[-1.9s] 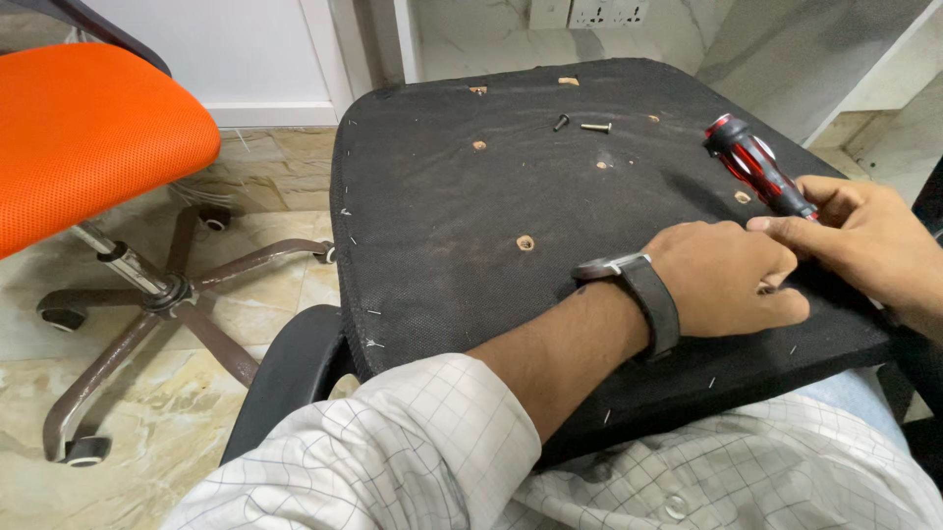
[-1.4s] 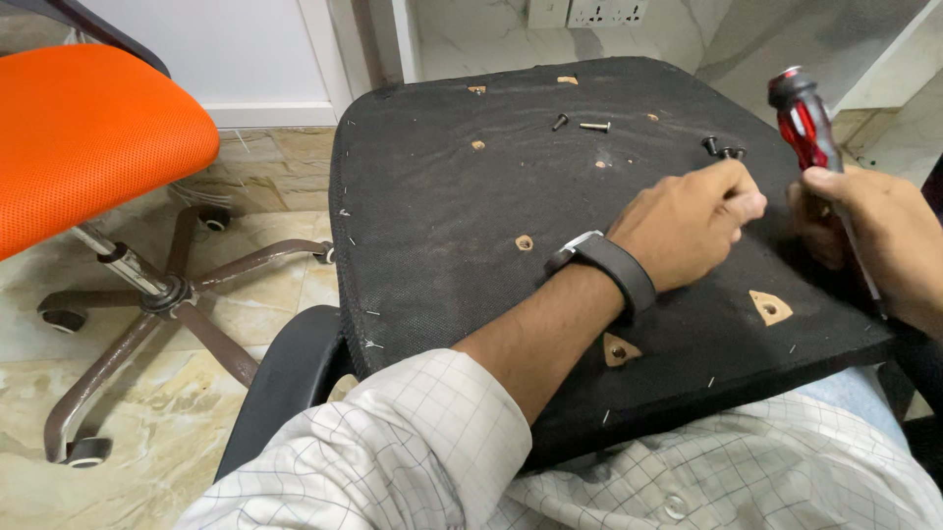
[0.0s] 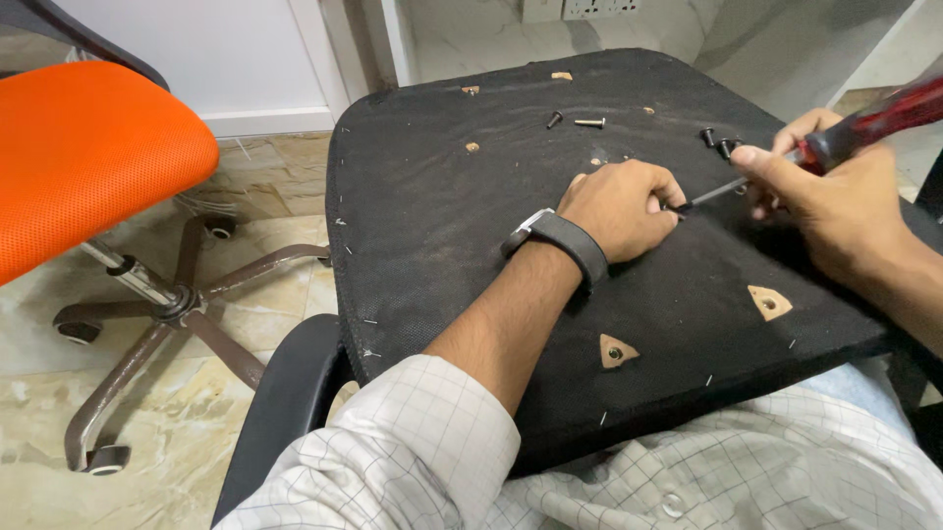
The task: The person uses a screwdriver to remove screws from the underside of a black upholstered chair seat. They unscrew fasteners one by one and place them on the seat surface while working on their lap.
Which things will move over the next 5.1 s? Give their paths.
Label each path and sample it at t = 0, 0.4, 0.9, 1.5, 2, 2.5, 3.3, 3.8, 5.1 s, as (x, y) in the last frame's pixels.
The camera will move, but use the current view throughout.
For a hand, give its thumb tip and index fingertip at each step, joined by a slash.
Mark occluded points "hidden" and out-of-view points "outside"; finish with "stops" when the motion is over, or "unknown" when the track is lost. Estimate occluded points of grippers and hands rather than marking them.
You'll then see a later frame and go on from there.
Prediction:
red and black screwdriver: (822, 150) (842, 157) (837, 166) (841, 163) (834, 167) (841, 165) (828, 170) stops
left hand: (668, 221)/(675, 211) (661, 208)/(675, 205) (660, 207)/(675, 207) (663, 217)/(671, 191) (668, 205)/(678, 208) stops
right hand: (745, 157)/(776, 155) (749, 162)/(745, 171) (758, 172)/(775, 180) (756, 173)/(767, 182) (756, 176)/(766, 182) (754, 169)/(778, 189) (753, 178)/(766, 183) (748, 178)/(763, 185) (736, 179)/(744, 191)

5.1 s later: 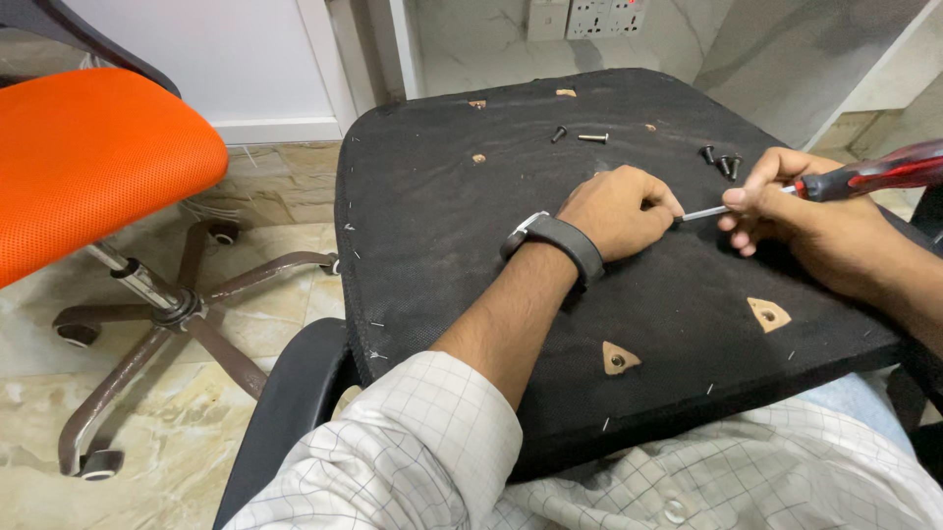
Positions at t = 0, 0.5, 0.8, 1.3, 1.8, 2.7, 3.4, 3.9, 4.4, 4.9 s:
left hand: (666, 214)/(678, 216) (665, 216)/(661, 215) (662, 213)/(659, 214) (662, 217)/(662, 216) (659, 223)/(659, 219) stops

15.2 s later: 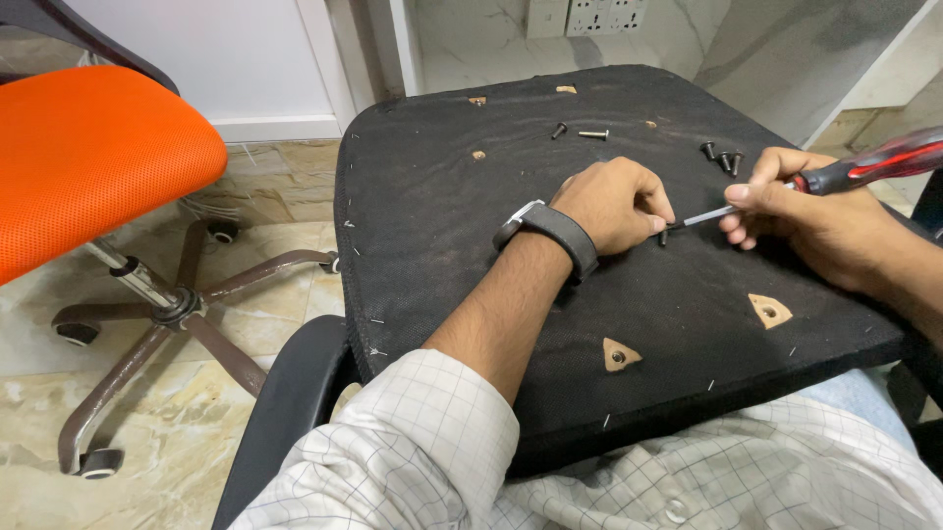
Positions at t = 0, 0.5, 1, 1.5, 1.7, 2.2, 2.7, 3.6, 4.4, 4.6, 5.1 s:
red and black screwdriver: (825, 180) (825, 180) (826, 180) (820, 180) (822, 179) (822, 180) (820, 183) (825, 184) (899, 157) (880, 160) (877, 160)
left hand: (660, 226)/(663, 225) (662, 227)/(665, 223) (664, 227)/(666, 225) (663, 226)/(664, 224) (663, 226)/(664, 224) (678, 218)/(659, 224) (674, 218)/(656, 222) (662, 227)/(666, 221) (664, 236)/(649, 227) (658, 230)/(645, 226) (650, 214)/(650, 207)
right hand: (739, 191)/(749, 202) (739, 192)/(749, 200) (740, 191)/(746, 201) (735, 197)/(746, 205) (734, 196)/(746, 201) (735, 193)/(745, 200) (731, 203)/(740, 210) (739, 198)/(744, 203) (812, 134)/(833, 149) (801, 144)/(826, 147) (809, 153)/(797, 159)

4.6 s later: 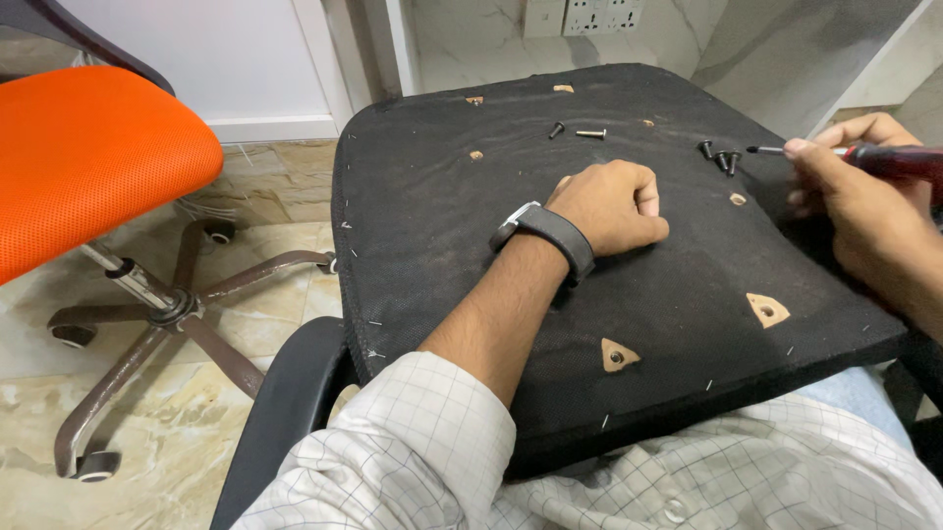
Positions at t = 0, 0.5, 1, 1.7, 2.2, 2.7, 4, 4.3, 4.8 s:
red and black screwdriver: (875, 159) (872, 159) (872, 160) (870, 153) (859, 155) (842, 174) (824, 182) stops
black screw: (732, 163) (732, 163) (732, 163) (732, 163) (697, 201) (666, 234) (667, 247) stops
left hand: (654, 230)/(642, 227) (646, 214)/(646, 207) (624, 201)/(627, 195) (635, 190)/(628, 188) (695, 224)/(694, 214) (646, 224)/(680, 206) (670, 226)/(666, 226) stops
right hand: (796, 143)/(821, 146) (804, 152)/(793, 158) (809, 156)/(801, 164) (826, 145)/(804, 167) (799, 141)/(784, 170) (766, 170)/(786, 201) (744, 192)/(754, 203) (752, 194)/(753, 205) (756, 192)/(758, 201)

